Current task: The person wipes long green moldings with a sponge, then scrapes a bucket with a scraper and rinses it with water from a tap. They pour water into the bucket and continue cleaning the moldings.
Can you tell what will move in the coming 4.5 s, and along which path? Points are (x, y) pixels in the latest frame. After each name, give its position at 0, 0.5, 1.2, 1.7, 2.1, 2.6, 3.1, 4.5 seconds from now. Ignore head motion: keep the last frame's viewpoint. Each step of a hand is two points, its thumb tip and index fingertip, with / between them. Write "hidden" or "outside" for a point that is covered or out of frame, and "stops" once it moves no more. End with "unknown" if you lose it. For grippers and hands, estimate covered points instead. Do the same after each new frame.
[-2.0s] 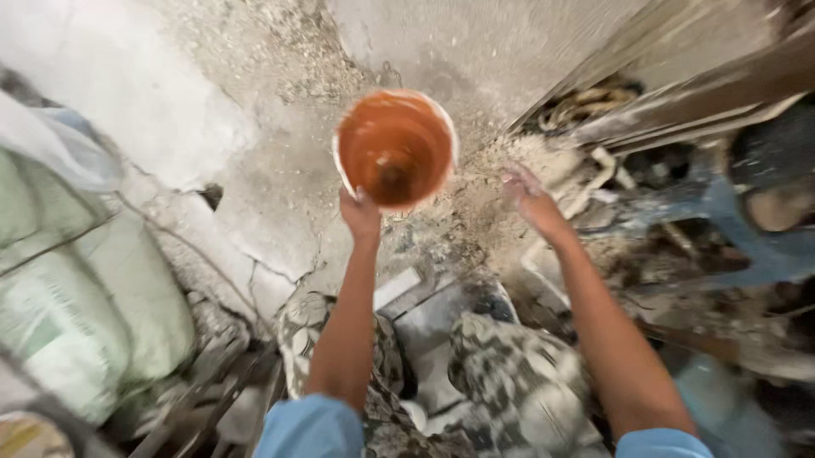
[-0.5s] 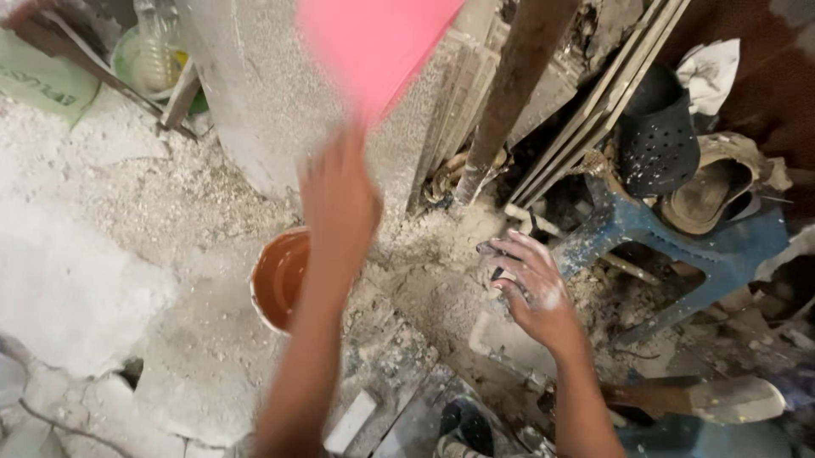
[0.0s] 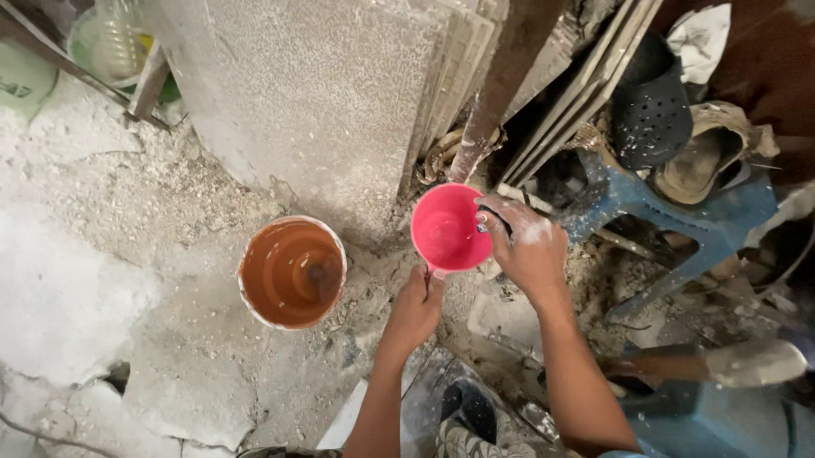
pink water dipper: (452, 229) (461, 224) (466, 230) (467, 225) (460, 228) (468, 238) (463, 233) (454, 228)
left hand: (438, 280)/(430, 277) (454, 280)/(443, 275) (452, 282)/(441, 281) (450, 272)/(441, 278) (441, 271)/(429, 277) (441, 271)/(432, 282) (438, 269)/(428, 284) (432, 263)/(424, 277)
right hand: (483, 214)/(485, 201) (492, 213)/(491, 201) (504, 202)/(495, 191) (515, 215)/(496, 198) stops

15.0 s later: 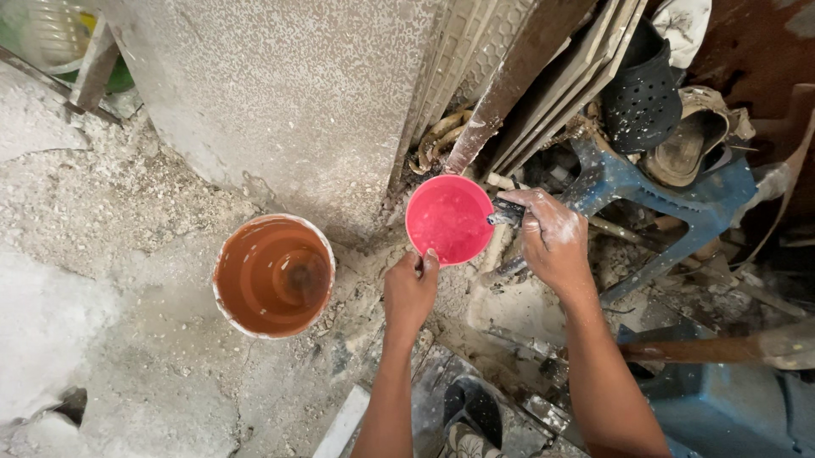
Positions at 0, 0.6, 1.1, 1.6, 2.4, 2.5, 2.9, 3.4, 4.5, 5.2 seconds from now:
right hand: (533, 215)/(508, 195) (533, 213)/(507, 194) (532, 213)/(507, 193) (533, 209)/(506, 192) (529, 203)/(506, 187) stops

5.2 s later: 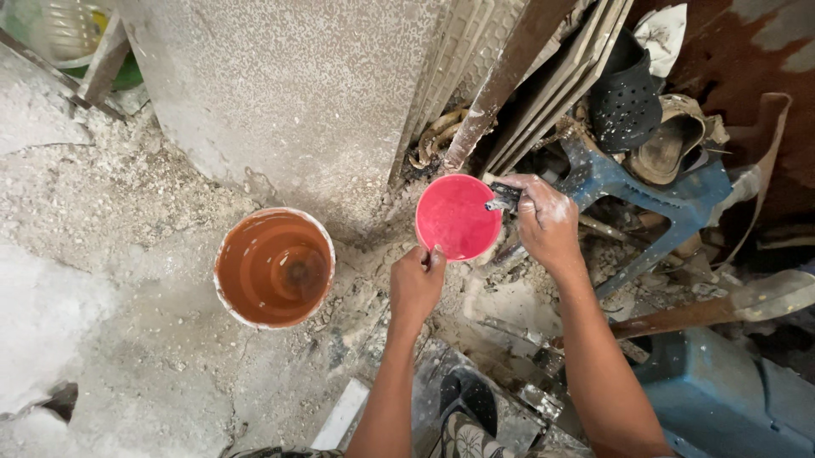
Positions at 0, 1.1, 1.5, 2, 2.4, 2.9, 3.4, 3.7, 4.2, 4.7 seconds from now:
pink water dipper: (458, 218) (461, 217) (461, 216) (463, 215) (468, 214) (470, 206) (469, 207) (445, 210) (325, 234) (252, 280)
left hand: (439, 250)/(432, 263) (440, 250)/(433, 265) (440, 252)/(437, 268) (442, 249)/(437, 264) (449, 246)/(443, 262) (453, 239)/(448, 254) (451, 242)/(447, 260) (426, 245)/(422, 261) (321, 275)/(324, 296) (265, 316)/(262, 331)
right hand: (529, 196)/(505, 180) (526, 199)/(503, 182) (529, 198)/(503, 181) (528, 197)/(506, 183) (528, 196)/(507, 186) (531, 196)/(507, 185) (534, 204)/(512, 211) (537, 213)/(522, 221) (452, 246)/(452, 253) (321, 276)/(316, 277)

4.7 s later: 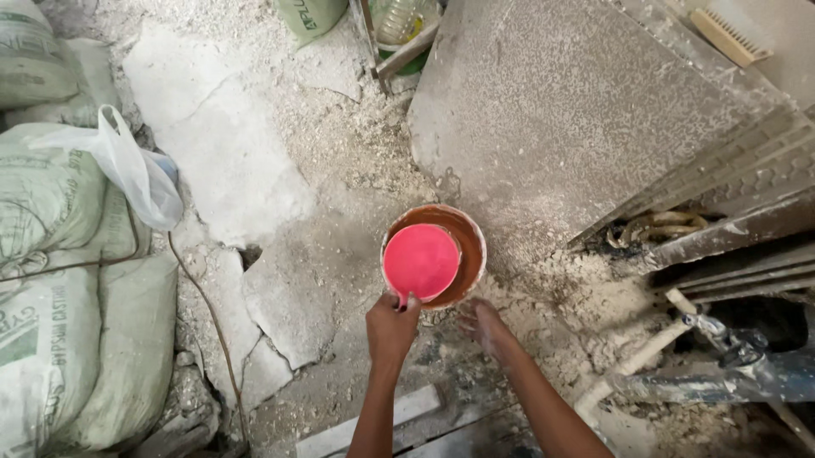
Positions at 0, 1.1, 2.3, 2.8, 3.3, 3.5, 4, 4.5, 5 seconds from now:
pink water dipper: (422, 262) (376, 265) (566, 270) (624, 309) (639, 300) (639, 300) (649, 308) (644, 307) (634, 300)
left hand: (415, 295)/(405, 304) (387, 297)/(375, 299) (533, 315)/(539, 299) (601, 353)/(582, 342) (607, 328)/(590, 337) (607, 331)/(588, 338) (612, 337)/(593, 343) (605, 333)/(587, 340) (597, 328)/(580, 334)
right hand: (466, 291)/(461, 289) (468, 296)/(460, 294) (700, 327)/(721, 295) (695, 310)/(709, 292) (701, 310)/(717, 299) (702, 310)/(718, 300) (704, 310)/(718, 301) (706, 310)/(713, 301) (710, 313)/(717, 306)

